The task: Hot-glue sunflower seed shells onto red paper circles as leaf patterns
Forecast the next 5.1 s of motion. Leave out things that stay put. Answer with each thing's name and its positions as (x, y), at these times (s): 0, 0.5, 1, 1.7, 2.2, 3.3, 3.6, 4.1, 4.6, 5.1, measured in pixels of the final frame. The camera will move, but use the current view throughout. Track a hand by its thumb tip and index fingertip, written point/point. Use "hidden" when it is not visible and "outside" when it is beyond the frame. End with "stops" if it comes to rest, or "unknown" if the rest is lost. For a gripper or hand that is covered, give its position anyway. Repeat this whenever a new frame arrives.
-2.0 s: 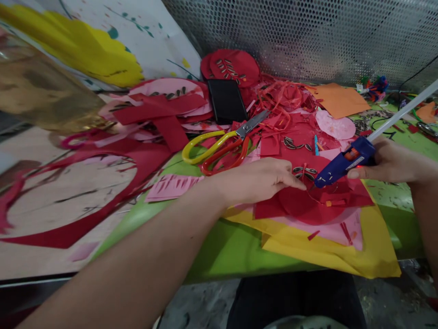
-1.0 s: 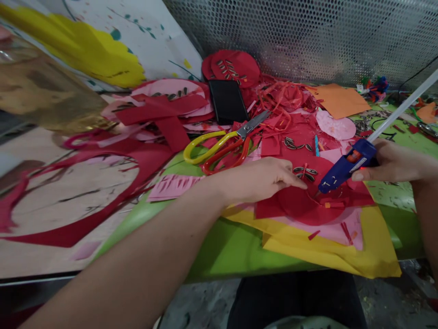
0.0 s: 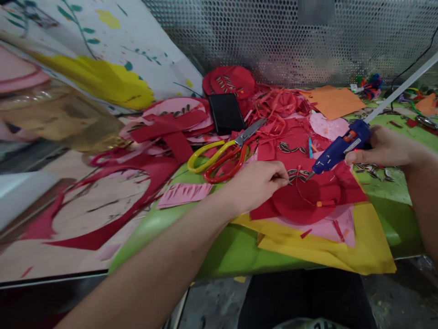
left hand: (284, 181)/(285, 186) (283, 182)/(283, 188) (283, 186)/(289, 185) (285, 184)/(290, 189) (285, 191)/(291, 192) (288, 188)/(294, 193) (288, 187)/(294, 194) (279, 182)/(296, 181) (281, 185)/(299, 185) (276, 180)/(297, 177)

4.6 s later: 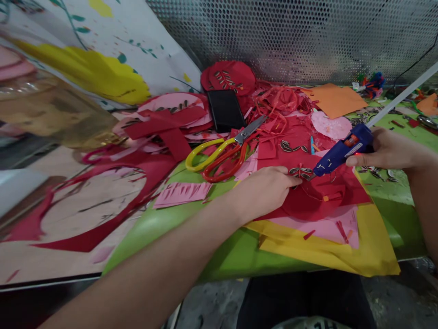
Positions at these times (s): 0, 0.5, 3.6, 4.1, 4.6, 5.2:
blue hot glue gun: (346, 150) (347, 149) (336, 159) stops
left hand: (283, 184)/(301, 184) (278, 179)/(299, 176) (294, 194)/(287, 200) (292, 195)/(287, 201) stops
right hand: (343, 165)/(333, 153) (344, 164)/(333, 152) (331, 174)/(335, 170) unknown

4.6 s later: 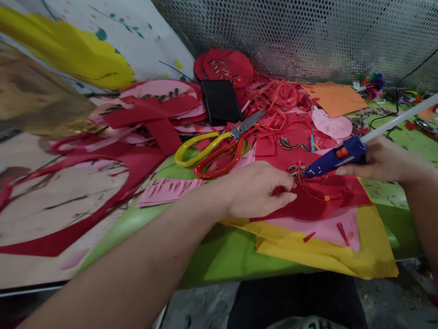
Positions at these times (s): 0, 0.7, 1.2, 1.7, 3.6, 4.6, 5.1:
blue hot glue gun: (339, 156) (337, 157) (339, 158) (339, 157) (359, 147) (365, 120) (365, 121)
left hand: (293, 196)/(286, 202) (293, 196)/(283, 202) (292, 196)/(282, 204) (293, 197)/(287, 203) (291, 186)/(281, 193) (271, 147)/(271, 151) (278, 149)/(281, 146)
right hand: (336, 171)/(336, 166) (335, 172)/(341, 170) (334, 172)/(345, 171) (335, 173)/(349, 173) (354, 164)/(348, 152) (356, 128)/(359, 126) (365, 152)/(378, 142)

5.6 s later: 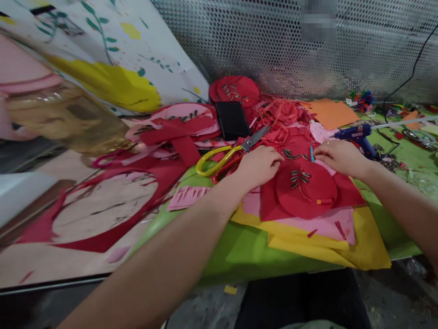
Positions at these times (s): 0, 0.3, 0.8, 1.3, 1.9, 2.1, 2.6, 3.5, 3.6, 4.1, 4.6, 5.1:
striped sunflower seed shell: hidden (294, 156) (303, 157) (301, 178) (298, 183) (300, 185) stops
left hand: (276, 162)/(282, 162) (277, 165)/(281, 166) (280, 165)/(282, 165) (283, 175)/(282, 179) (281, 184)/(283, 187) (282, 184)/(283, 187) (282, 184)/(284, 186) (282, 179)/(282, 184) (282, 173)/(281, 177) (271, 154)/(274, 157) (281, 151)/(282, 153) (283, 152)/(284, 155)
right hand: (317, 156)/(312, 158) (299, 155)/(295, 158) (306, 154)/(299, 157) (309, 179)/(304, 184) (309, 184)/(301, 191) (311, 188)/(304, 195) (307, 189)/(303, 191) (309, 182)/(305, 187) (313, 172)/(309, 178) (314, 170)/(311, 174) (312, 174)/(307, 174) (312, 174)/(307, 174)

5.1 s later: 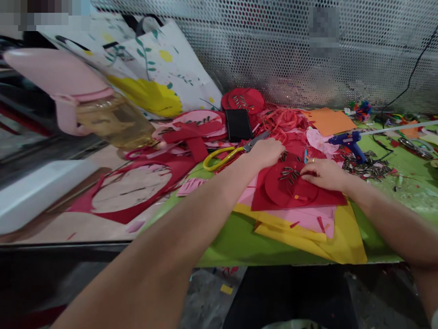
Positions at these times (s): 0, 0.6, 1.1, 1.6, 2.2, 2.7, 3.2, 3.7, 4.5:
blue hot glue gun: (347, 139) (347, 139) (347, 139) (347, 139) (347, 139) (347, 139) (346, 138) (357, 123) (313, 169)
striped sunflower seed shell: (284, 154) (282, 155) (293, 163) (298, 165) (300, 160) (282, 151) (280, 154) (279, 156) (279, 170)
left hand: (279, 155)/(281, 158) (279, 156)/(279, 159) (287, 167)/(295, 159) (296, 168)/(300, 158) (297, 165)/(305, 168) (282, 153)/(281, 161) (276, 157)/(274, 166) (277, 161)/(275, 166) (275, 169)/(276, 174)
right hand: (304, 176)/(300, 176) (303, 170)/(300, 171) (299, 170)/(294, 165) (294, 170)/(298, 169) (295, 166)/(299, 164) (340, 138)/(344, 142) (343, 149)/(353, 147) (348, 135)/(350, 135) (310, 181)/(310, 178)

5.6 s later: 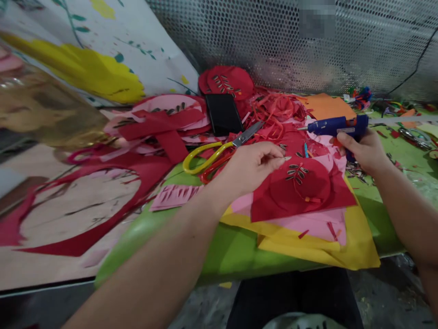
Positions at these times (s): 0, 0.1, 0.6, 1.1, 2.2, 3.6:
blue hot glue gun: (340, 126) (347, 112) (302, 108) (306, 93) (292, 100) (292, 100)
striped sunflower seed shell: (287, 159) (294, 163) (322, 163) (334, 142) (322, 144) (317, 141)
left hand: (284, 161)/(283, 166) (290, 164)/(286, 170) (319, 165)/(313, 170) (338, 142)/(328, 147) (324, 143)/(317, 147) (318, 141)/(313, 144)
right hand: (336, 134)/(336, 137) (339, 119)/(339, 125) (295, 118)/(296, 122) (309, 98)/(300, 113) (349, 185)/(345, 184) (330, 205)/(329, 179)

